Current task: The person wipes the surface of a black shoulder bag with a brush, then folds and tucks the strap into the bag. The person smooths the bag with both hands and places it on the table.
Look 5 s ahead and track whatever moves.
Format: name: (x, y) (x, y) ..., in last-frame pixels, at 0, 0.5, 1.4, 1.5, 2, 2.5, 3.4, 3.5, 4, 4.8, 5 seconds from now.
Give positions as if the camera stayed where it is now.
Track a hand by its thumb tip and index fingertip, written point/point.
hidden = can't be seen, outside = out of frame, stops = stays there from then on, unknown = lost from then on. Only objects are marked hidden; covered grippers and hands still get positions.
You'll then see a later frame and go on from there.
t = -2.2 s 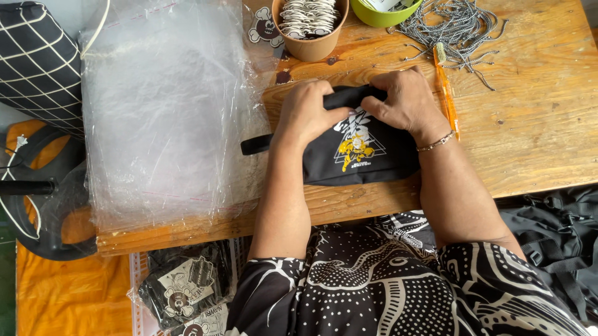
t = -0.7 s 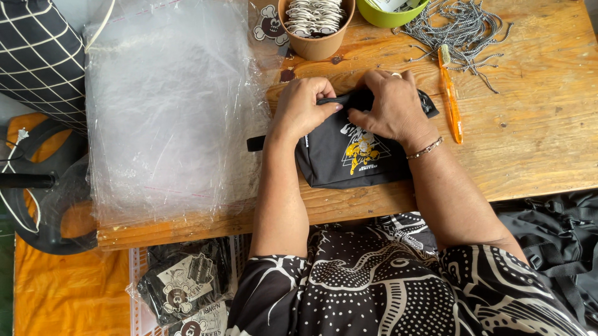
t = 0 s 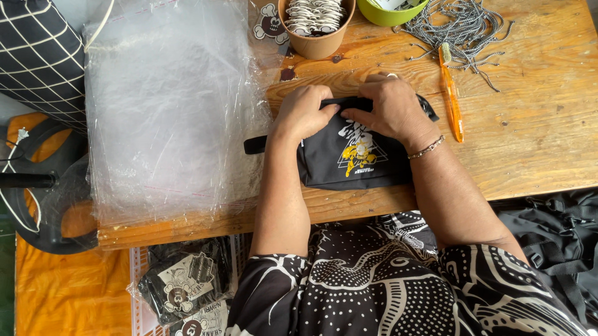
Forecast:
black shoulder bag with printed graphic: (358, 145) (361, 145) (360, 132) (359, 133) (360, 131) (356, 141) (360, 136) (360, 136) (361, 142) (365, 141) (369, 142)
left hand: (335, 105)/(333, 107) (337, 106)/(327, 110) (349, 114)/(322, 101) (349, 115)/(321, 104) (352, 113)/(321, 97) (342, 114)/(317, 112) (342, 77)/(318, 111) (333, 73)/(315, 107) (345, 92)/(345, 94) (357, 105)/(338, 110) (365, 106)/(354, 106)
right hand: (345, 113)/(363, 103) (355, 108)/(380, 105) (360, 109)/(366, 75) (360, 106)/(368, 79) (358, 101)/(363, 89) (365, 111)/(375, 101) (373, 104)/(373, 83) (372, 103)/(373, 87) (369, 107)/(368, 92) (374, 100)/(376, 81) (376, 107)/(382, 71)

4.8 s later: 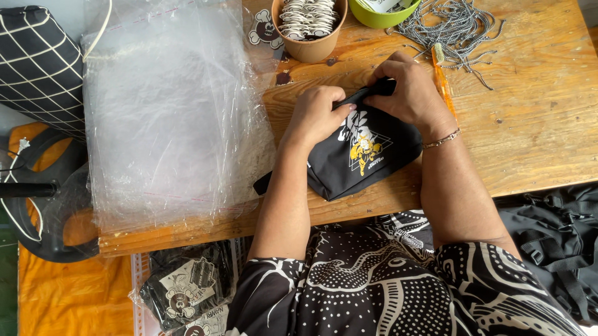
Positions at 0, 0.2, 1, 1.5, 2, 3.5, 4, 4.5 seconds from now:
black shoulder bag with printed graphic: (362, 142) (366, 143) (356, 148) (357, 149) (355, 147) (349, 145) stops
left hand: (353, 107)/(333, 112) (360, 107)/(350, 108) (349, 112)/(336, 111) (352, 115)/(348, 102) (343, 115)/(342, 101) (339, 119)/(333, 94) (344, 109)/(331, 89) (349, 107)/(340, 100)
right hand: (369, 102)/(370, 82) (371, 108)/(376, 73) (399, 96)/(387, 90) (386, 91)/(380, 88) (393, 85)/(382, 83) (406, 57)/(407, 54) (397, 82)/(393, 36) (373, 83)/(383, 67)

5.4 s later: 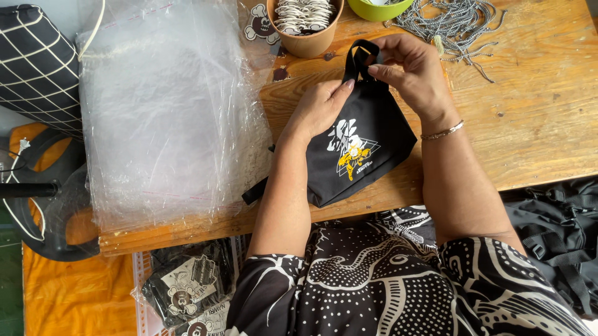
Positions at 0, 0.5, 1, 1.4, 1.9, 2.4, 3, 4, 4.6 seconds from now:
black shoulder bag with printed graphic: (353, 145) (353, 145) (356, 149) (358, 149) (362, 144) stops
left hand: (352, 83)/(334, 102) (350, 84)/(325, 64) (326, 77)/(330, 73) (295, 74)/(308, 69) (297, 78)/(312, 64) (327, 70)/(325, 74) (333, 76)/(331, 75) (349, 95)/(344, 101) (352, 112)/(349, 92)
right hand: (367, 71)/(371, 48) (362, 72)/(355, 52) (365, 77)/(360, 60) (372, 96)/(376, 88) (377, 89)/(379, 80) (385, 82)/(376, 73) (370, 90)/(367, 64) (368, 75)/(372, 67) (364, 88)/(362, 78)

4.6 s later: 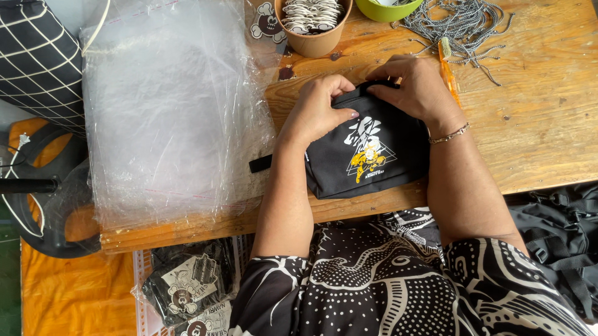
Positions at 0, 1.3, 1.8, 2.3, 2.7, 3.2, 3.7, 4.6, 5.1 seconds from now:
left hand: (357, 114)/(355, 93) (362, 105)/(350, 100) (360, 96)/(350, 92) (362, 104)/(344, 107) (356, 108)/(341, 111) (356, 99)/(338, 103) (342, 98)/(333, 104) (369, 146)/(353, 111) (391, 147)/(341, 112)
right hand: (369, 89)/(367, 79) (368, 74)/(387, 74) (371, 78)/(382, 90) (376, 124)/(378, 106) (365, 116)/(376, 112) (361, 87)/(365, 93) (345, 93)/(366, 107) (355, 104)/(364, 104) (347, 102)/(378, 123)

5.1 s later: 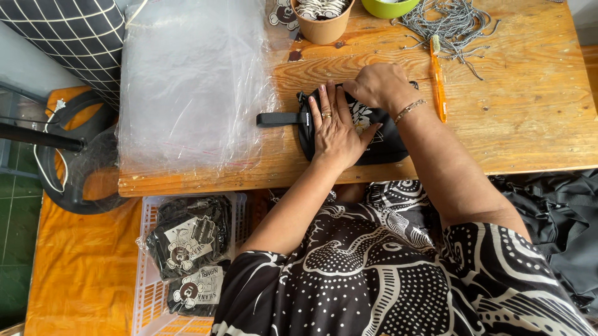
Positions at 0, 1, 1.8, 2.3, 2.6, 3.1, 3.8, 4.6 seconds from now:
right hand: (344, 79)/(369, 100) (341, 82)/(345, 92) (309, 68)/(304, 80) (306, 71)/(300, 85) (296, 72)/(326, 94) (351, 103)/(367, 99) (346, 81)/(351, 84) (383, 76)/(366, 77)

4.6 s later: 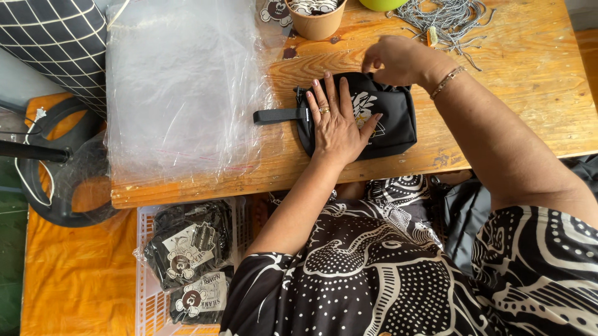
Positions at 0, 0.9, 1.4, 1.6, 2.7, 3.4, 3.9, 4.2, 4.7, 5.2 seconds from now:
black shoulder bag with printed graphic: (358, 116) (357, 116) (357, 117) (357, 116) (356, 125) (356, 124) (355, 123) (355, 123) (353, 127) (353, 129)
left hand: (380, 114)/(342, 79) (381, 115)/(345, 80) (383, 117)/(343, 72) (377, 83)/(350, 72) (370, 94)/(364, 94) (379, 97)/(362, 96) (388, 105)/(364, 95) (378, 101)/(364, 93) (383, 93)/(378, 94) (381, 91)/(362, 90)
right hand: (381, 71)/(363, 73) (391, 87)/(373, 80) (389, 90)/(370, 79) (389, 87)/(379, 74) (382, 84)/(377, 68) (395, 81)/(375, 67) (385, 84)/(374, 70) (396, 74)/(388, 57) (380, 74)/(379, 57) (382, 85)/(375, 83)

